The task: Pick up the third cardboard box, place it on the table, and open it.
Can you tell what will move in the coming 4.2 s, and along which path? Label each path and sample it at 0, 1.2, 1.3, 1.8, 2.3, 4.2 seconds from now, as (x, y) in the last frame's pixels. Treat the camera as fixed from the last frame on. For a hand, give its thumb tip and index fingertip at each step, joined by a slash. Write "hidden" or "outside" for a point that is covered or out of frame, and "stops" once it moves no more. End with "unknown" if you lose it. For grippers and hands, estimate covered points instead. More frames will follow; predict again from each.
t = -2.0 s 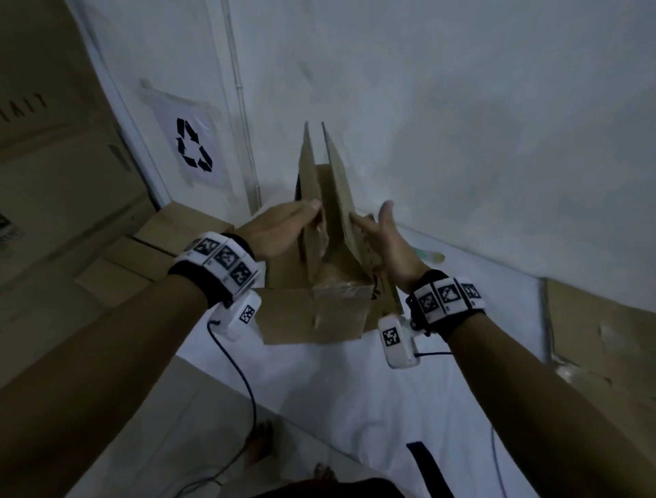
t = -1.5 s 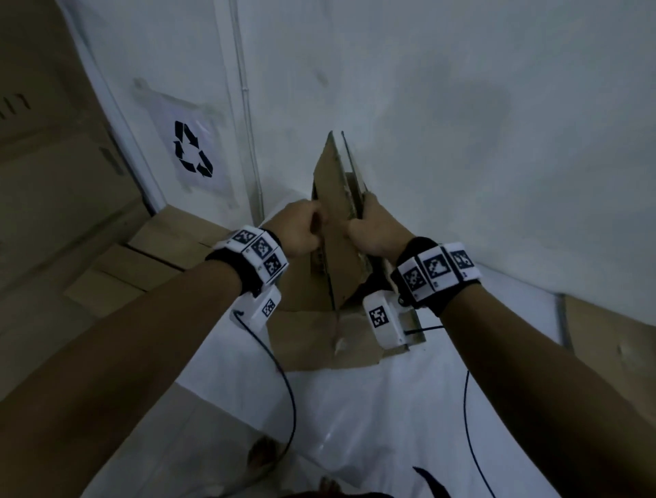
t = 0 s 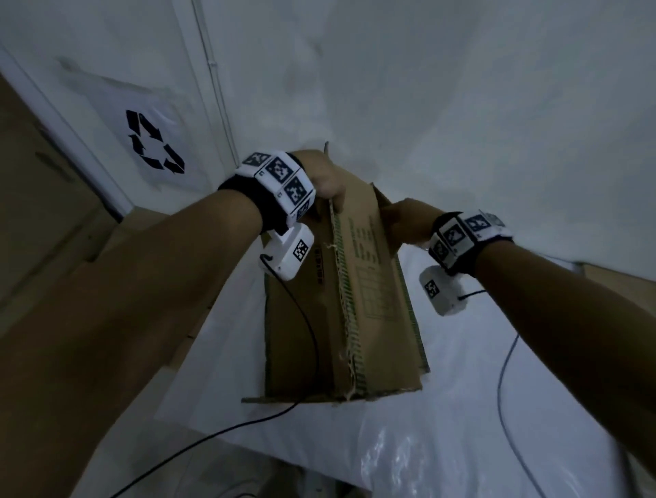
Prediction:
brown cardboard box with green print: (343, 287) (360, 279) (361, 279) (354, 292) (354, 324) (335, 320)
left hand: (345, 200)/(328, 195) (327, 168)/(320, 151) (328, 164)/(321, 151) (352, 238)/(338, 227) (301, 306)/(284, 313) (304, 265)/(277, 222)
right hand: (388, 228)/(385, 225) (405, 317)/(412, 295) (403, 345)/(399, 275) (372, 290)/(389, 239) (425, 299)/(437, 292) (329, 296)/(357, 268)

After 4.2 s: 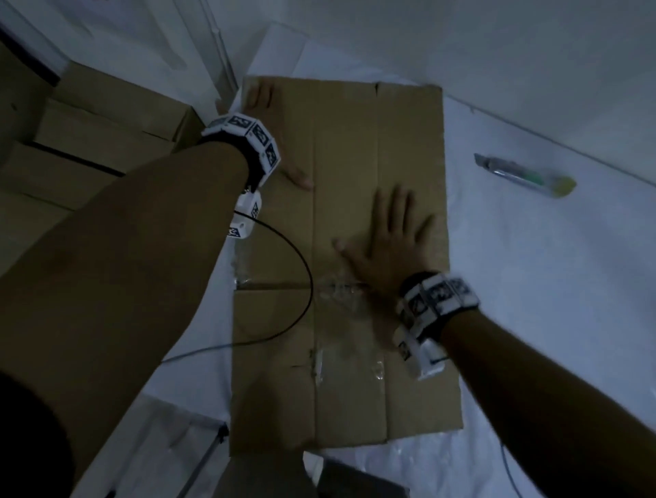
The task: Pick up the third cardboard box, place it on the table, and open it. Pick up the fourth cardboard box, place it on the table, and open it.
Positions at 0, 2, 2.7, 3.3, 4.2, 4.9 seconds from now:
brown cardboard box with green print: (343, 267) outside hidden outside hidden hidden
left hand: (305, 182)/(268, 105) (296, 316)/(288, 311) outside outside outside/(611, 352) (89, 391)/(88, 382)
right hand: (338, 240)/(384, 196) (533, 354)/(516, 355) outside outside outside (286, 328)/(297, 287)

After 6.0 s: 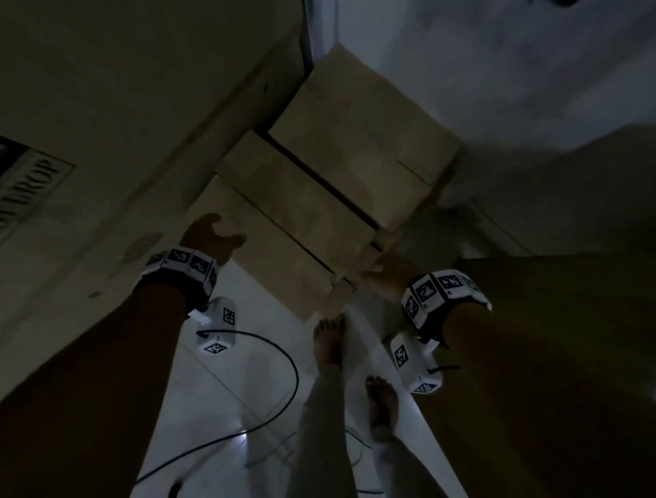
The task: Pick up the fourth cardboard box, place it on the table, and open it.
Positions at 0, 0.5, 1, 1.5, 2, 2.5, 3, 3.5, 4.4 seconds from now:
brown cardboard box with taped seam: (282, 226) (279, 224) (299, 247) hidden hidden outside outside outside outside
left hand: (245, 233)/(217, 218) (232, 232)/(195, 201) (161, 152)/(104, 146) unknown
right hand: (353, 268)/(366, 277) (325, 262)/(333, 276) (441, 224)/(439, 239) unknown

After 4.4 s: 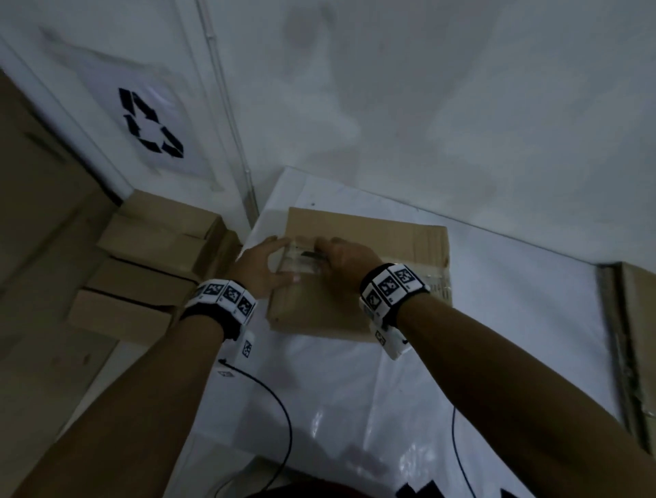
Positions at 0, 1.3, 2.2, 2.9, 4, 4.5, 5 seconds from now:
brown cardboard box with taped seam: (359, 277) (360, 274) (370, 275) (383, 278) (374, 275) (377, 276) (380, 278)
utility knife with yellow-green end: (338, 260) (344, 256) (451, 264) (523, 269) (496, 305) (502, 302) (509, 304)
left hand: (297, 278)/(289, 238) (304, 284)/(295, 241) (329, 251)/(338, 214) (398, 321)/(400, 269) (443, 295)/(407, 258) (433, 280)/(433, 246) (444, 289)/(447, 244)
right hand: (318, 261)/(318, 251) (304, 257)/(304, 245) (405, 272)/(403, 275) (469, 269)/(461, 270) (470, 302)/(471, 307) (478, 298)/(476, 291) (469, 303)/(472, 292)

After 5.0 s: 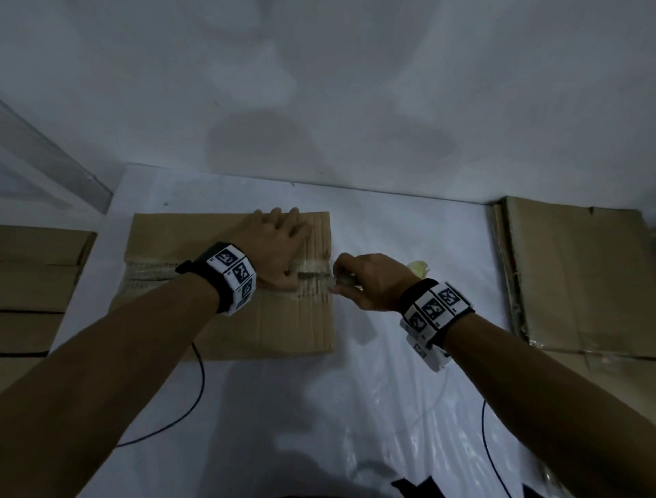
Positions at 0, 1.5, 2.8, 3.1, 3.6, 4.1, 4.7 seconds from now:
brown cardboard box with taped seam: (226, 282) (242, 325) (266, 278) (277, 273) (290, 260) (286, 254) (301, 258)
utility knife with yellow-green end: (374, 276) (334, 286) (328, 304) (325, 317) (343, 294) (346, 294) (399, 329)
left hand: (302, 277)/(306, 222) (210, 283)/(161, 284) (242, 362)/(229, 309) (267, 363)/(285, 276) (289, 351)/(298, 249) (289, 354)/(302, 248) (309, 362)/(339, 286)
right hand: (332, 286)/(337, 271) (307, 257)/(315, 270) (320, 315)/(321, 288) (327, 318)/(323, 293) (347, 299)/(345, 282) (352, 297)/(354, 295) (397, 332)/(397, 328)

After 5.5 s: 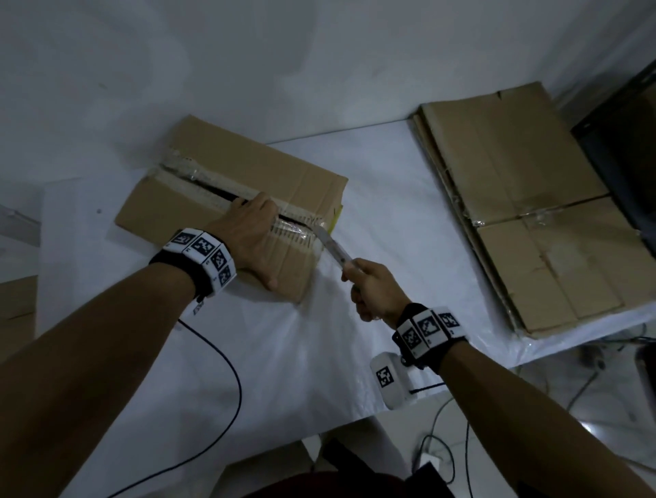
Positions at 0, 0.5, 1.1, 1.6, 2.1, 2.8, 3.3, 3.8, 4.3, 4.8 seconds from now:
brown cardboard box with taped seam: (238, 205) (235, 205) (236, 205) (237, 203) (235, 202) (233, 203) (236, 212) (244, 233) (241, 291) (227, 286)
utility knife with yellow-green end: (341, 257) (339, 270) (356, 267) (353, 264) (356, 234) (348, 234) (357, 240) (385, 218) (338, 178) (260, 164)
left hand: (273, 293)/(266, 229) (274, 292)/(266, 228) (279, 288)/(269, 228) (281, 284)/(268, 228) (284, 275)/(265, 222) (287, 216)/(307, 180) (312, 220)/(319, 178) (312, 219)/(313, 190) (295, 255)/(274, 198) (273, 249)/(245, 198)
right hand: (347, 265)/(349, 280) (342, 277)/(345, 294) (364, 272)/(366, 262) (362, 268)/(362, 256) (357, 237)/(361, 228) (350, 239)/(351, 236) (359, 242)/(359, 236) (389, 221)/(392, 224) (345, 192)/(348, 176) (277, 165)/(266, 158)

